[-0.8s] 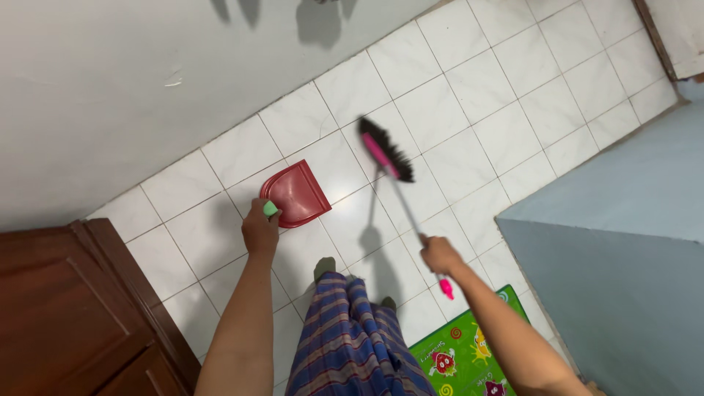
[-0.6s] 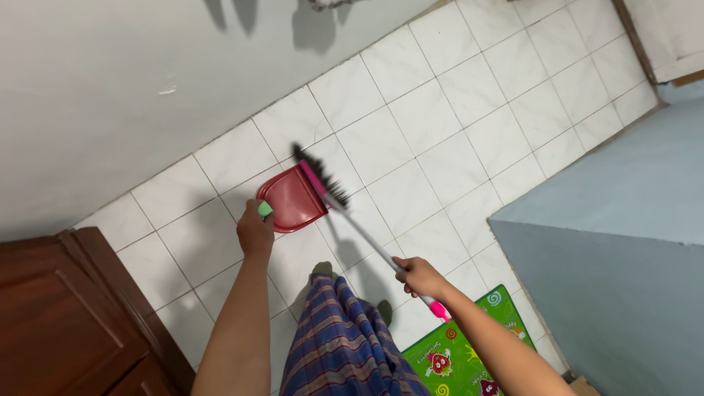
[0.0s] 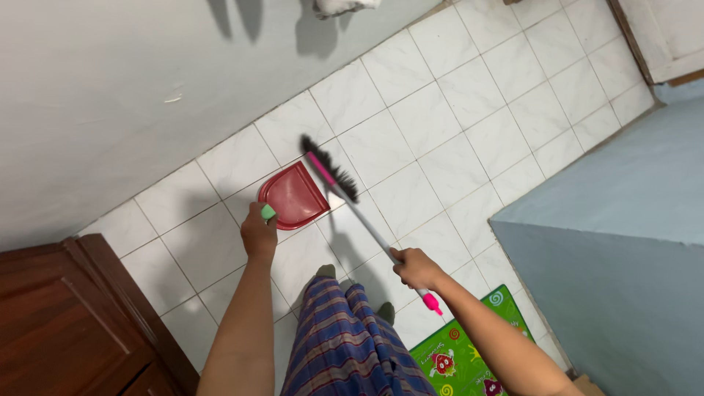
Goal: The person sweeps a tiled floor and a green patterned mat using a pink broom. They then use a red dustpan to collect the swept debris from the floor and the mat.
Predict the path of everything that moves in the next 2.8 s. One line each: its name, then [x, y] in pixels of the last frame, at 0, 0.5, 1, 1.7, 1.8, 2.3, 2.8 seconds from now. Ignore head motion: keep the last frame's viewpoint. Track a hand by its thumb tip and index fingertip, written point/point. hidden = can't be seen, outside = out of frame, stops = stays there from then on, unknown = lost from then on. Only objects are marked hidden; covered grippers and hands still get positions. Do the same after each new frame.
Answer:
pink broom with black bristles: [359, 216] [395, 189] [395, 210] [481, 140] [483, 147] [450, 113] [475, 154]
red dustpan with green handle: [293, 197] [305, 178] [342, 165] [385, 87] [393, 85] [386, 84] [407, 64]
left hand: [276, 214]/[264, 206] [287, 194]/[279, 185] [324, 173]/[319, 162] [354, 85]/[346, 73] [358, 82]/[350, 70] [358, 74]/[350, 62] [374, 51]/[365, 37]
right hand: [400, 268]/[394, 252] [437, 254]/[434, 238] [429, 267]/[424, 251] [486, 188]/[487, 181] [480, 186]/[476, 188] [479, 162]/[474, 157] [468, 181]/[467, 184]

